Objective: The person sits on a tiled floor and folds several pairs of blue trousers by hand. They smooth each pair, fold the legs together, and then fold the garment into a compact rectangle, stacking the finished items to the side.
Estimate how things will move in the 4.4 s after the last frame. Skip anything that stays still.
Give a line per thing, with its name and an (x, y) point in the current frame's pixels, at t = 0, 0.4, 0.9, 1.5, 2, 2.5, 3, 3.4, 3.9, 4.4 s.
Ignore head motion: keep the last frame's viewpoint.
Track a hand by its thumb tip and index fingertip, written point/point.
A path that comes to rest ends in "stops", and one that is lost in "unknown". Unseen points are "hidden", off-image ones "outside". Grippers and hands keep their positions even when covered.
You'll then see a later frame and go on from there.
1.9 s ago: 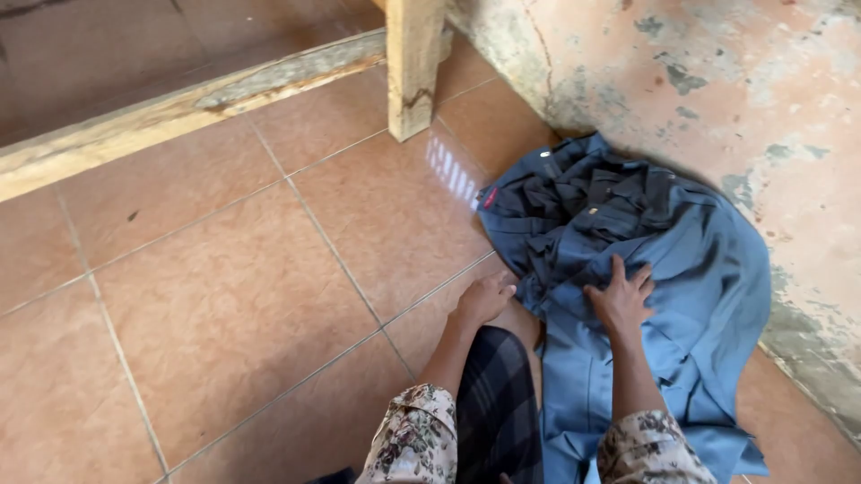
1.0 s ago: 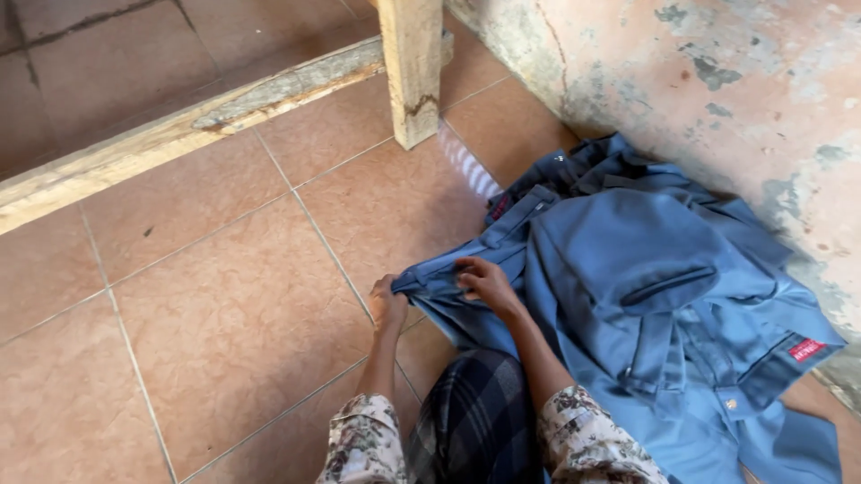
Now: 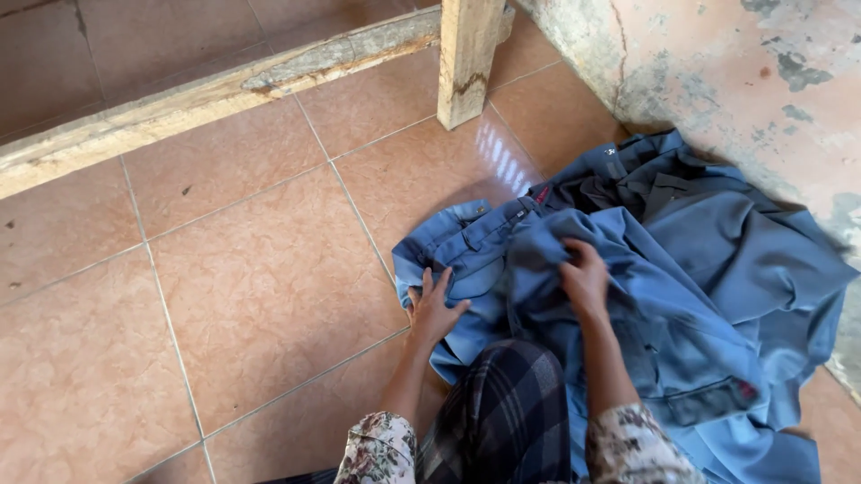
blue trousers: (639, 316) (535, 295) (502, 272) (406, 306) (438, 315) (387, 334) (324, 335) (352, 347) (350, 323) (291, 359)
blue trousers: (471, 269) (511, 257) stops
left hand: (470, 303)/(449, 268) (392, 274)/(387, 270) (425, 348)/(376, 302) (284, 385)/(280, 363) (316, 420)/(307, 386) (293, 396)/(291, 394) (176, 398)/(180, 408) (208, 398)/(165, 429) (182, 377)/(204, 379) (172, 414)/(208, 436)
right hand: (562, 270)/(562, 240) (394, 234)/(387, 201) (512, 313)/(518, 286) (371, 209)/(376, 207) (346, 420)/(335, 394) (368, 280)/(366, 276) (237, 350)/(220, 349) (264, 410)/(264, 399) (352, 387)/(361, 391) (296, 398)/(309, 392)

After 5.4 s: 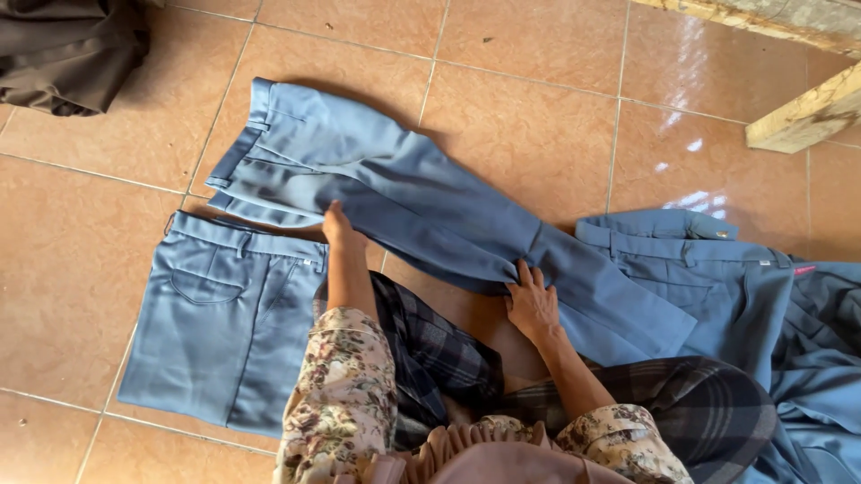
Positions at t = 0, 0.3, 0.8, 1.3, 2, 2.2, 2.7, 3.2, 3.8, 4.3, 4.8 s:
blue trousers: (444, 208) (443, 203) (452, 211) (446, 200) (406, 178) (401, 148) (408, 191) stops
left hand: (339, 193)/(337, 209) (407, 229)/(382, 238) (395, 215)/(389, 228) (444, 221)/(449, 253) (370, 165)/(381, 170) (350, 118)/(357, 128) (306, 214)/(312, 228) (425, 247)/(425, 251) (414, 250)/(420, 256) (417, 251)/(420, 248) (411, 260)/(418, 265)
right hand: (507, 298)/(509, 288) (528, 279)/(515, 272) (482, 298)/(505, 290) (523, 264)/(524, 257) (555, 271)/(548, 248) (594, 206)/(596, 176) (562, 291)/(545, 277) (583, 264)/(594, 257) (578, 271)/(587, 271) (583, 263)/(592, 267) (582, 271)/(596, 266)

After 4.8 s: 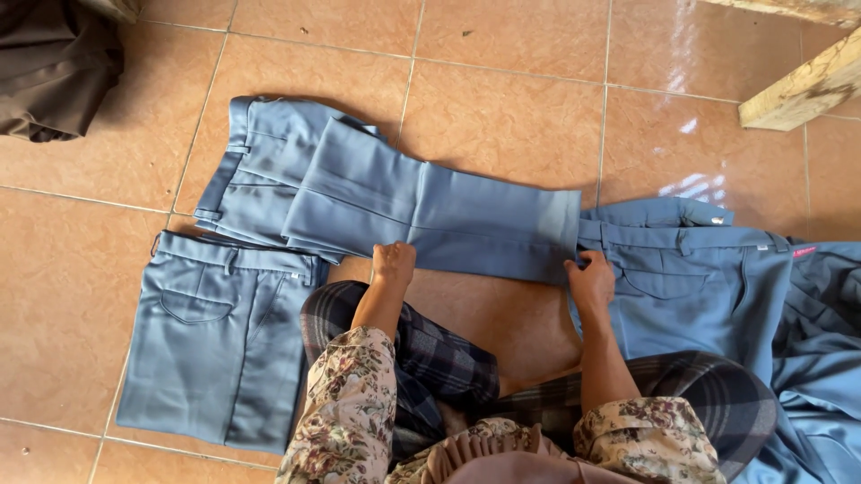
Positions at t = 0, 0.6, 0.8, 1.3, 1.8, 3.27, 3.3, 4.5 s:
blue trousers: (386, 198) (381, 194) (381, 194) (381, 194) (387, 197) (409, 206) stops
left hand: (398, 262)/(405, 266) (478, 235)/(477, 208) (453, 217)/(438, 194) (448, 221)/(440, 197) (434, 230)/(423, 211) (417, 231)/(413, 242) (413, 233)/(411, 243) (458, 237)/(450, 212)
right hand: (570, 263)/(584, 257) (503, 236)/(508, 213) (517, 227)/(530, 207) (549, 225)/(546, 210) (550, 244)/(566, 247) (530, 260)/(533, 244) (536, 262)/(538, 246) (525, 230)/(539, 206)

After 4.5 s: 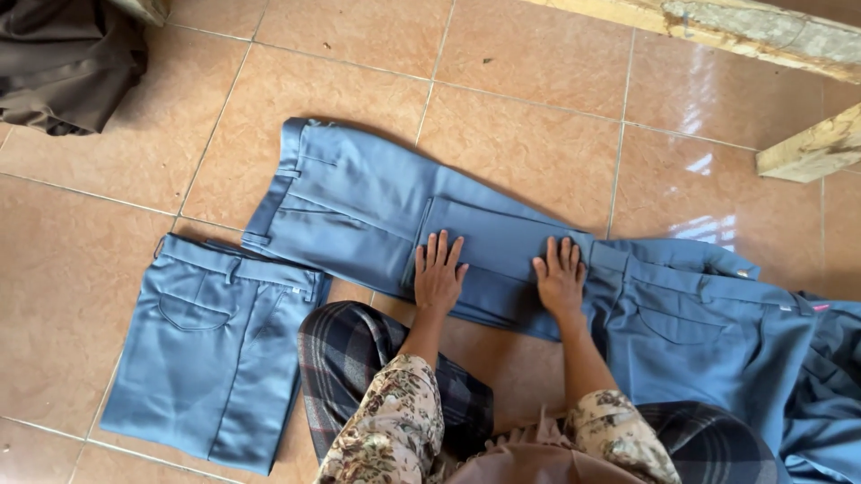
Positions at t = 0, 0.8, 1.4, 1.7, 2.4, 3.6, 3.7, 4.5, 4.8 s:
blue trousers: (420, 226) (420, 226) (440, 228) (523, 265) (488, 254) (503, 257) stops
left hand: (467, 263)/(461, 237) (472, 275)/(460, 245) (466, 278)/(453, 258) (551, 314)/(544, 306) (433, 245)/(427, 243) (459, 265)/(446, 242) stops
right hand: (536, 261)/(551, 238) (554, 280)/(567, 261) (594, 276)/(613, 280) (638, 286)/(653, 268) (529, 301)/(533, 280) (544, 293)/(564, 274) (519, 289)/(535, 268) (459, 247)/(456, 219) (457, 212)/(463, 188)

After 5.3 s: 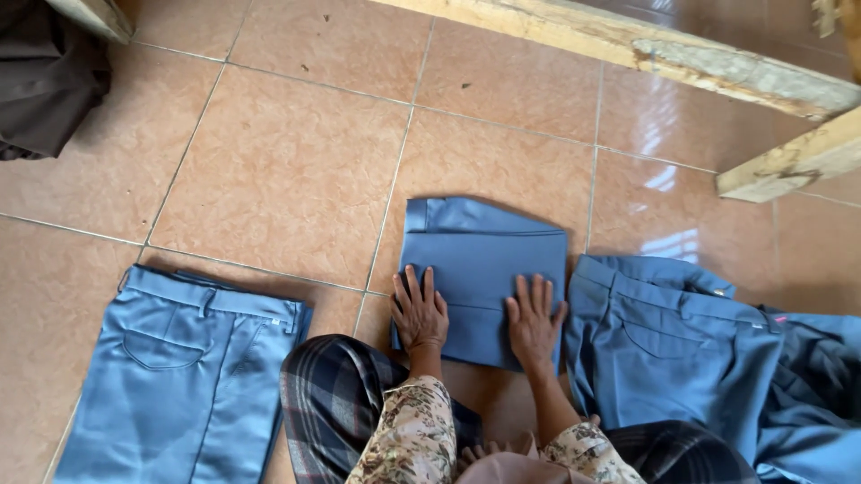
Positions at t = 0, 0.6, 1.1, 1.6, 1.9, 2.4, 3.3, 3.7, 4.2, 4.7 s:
blue trousers: (482, 280) (488, 283) (474, 303) (466, 273) (473, 270) (480, 273) stops
left hand: (436, 291)/(430, 266) (425, 296)/(398, 284) (436, 325)/(421, 320) (495, 289)/(487, 279) (497, 342)/(486, 369) (412, 299)/(393, 294) (492, 351)/(484, 313) (482, 305)/(474, 276) (460, 280)/(446, 249) (440, 254)/(426, 228)
right hand: (507, 300)/(519, 276) (483, 366)/(501, 314) (514, 371)/(505, 317) (496, 334)/(507, 321) (503, 330)/(514, 317) (529, 339)/(543, 325) (540, 290)/(555, 286) (509, 305)/(525, 281) stops

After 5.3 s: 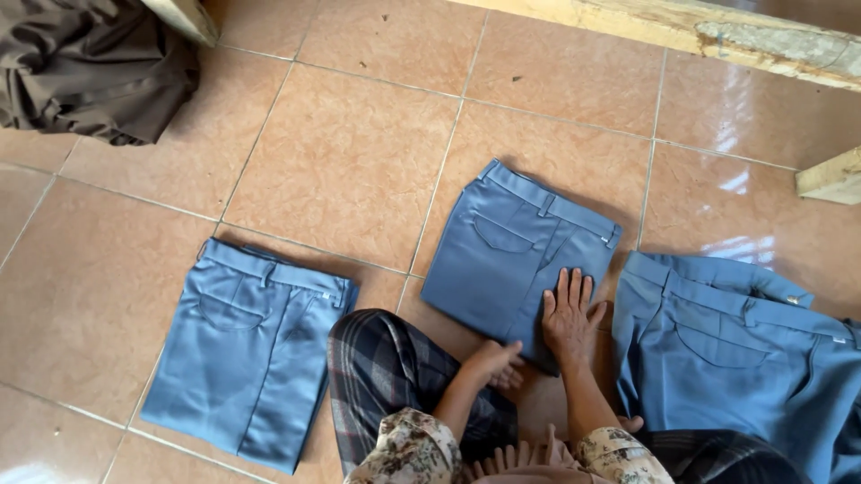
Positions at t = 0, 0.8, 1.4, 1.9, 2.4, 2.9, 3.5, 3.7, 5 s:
blue trousers: (519, 262) (504, 282) (377, 287) (255, 355) (253, 355) (244, 358) stops
blue trousers: (733, 356) (733, 356) (733, 356) (733, 356) (733, 356) (733, 356) (733, 356) (733, 356) (683, 358)
left hand: (520, 331)/(517, 353) (483, 321)/(471, 311) (300, 340)/(294, 321) (249, 430)/(236, 429) (241, 434)/(209, 447) (269, 355)/(226, 347) (337, 281)/(295, 259) (358, 276)/(317, 253) (577, 325)/(552, 313)
right hand: (547, 292)/(564, 269) (576, 293)/(593, 292) (467, 219)/(487, 192) (325, 308)/(320, 286) (345, 295)/(341, 286) (278, 353)/(263, 319) (362, 287)/(364, 247) (385, 283)/(389, 244) (580, 317)/(561, 294)

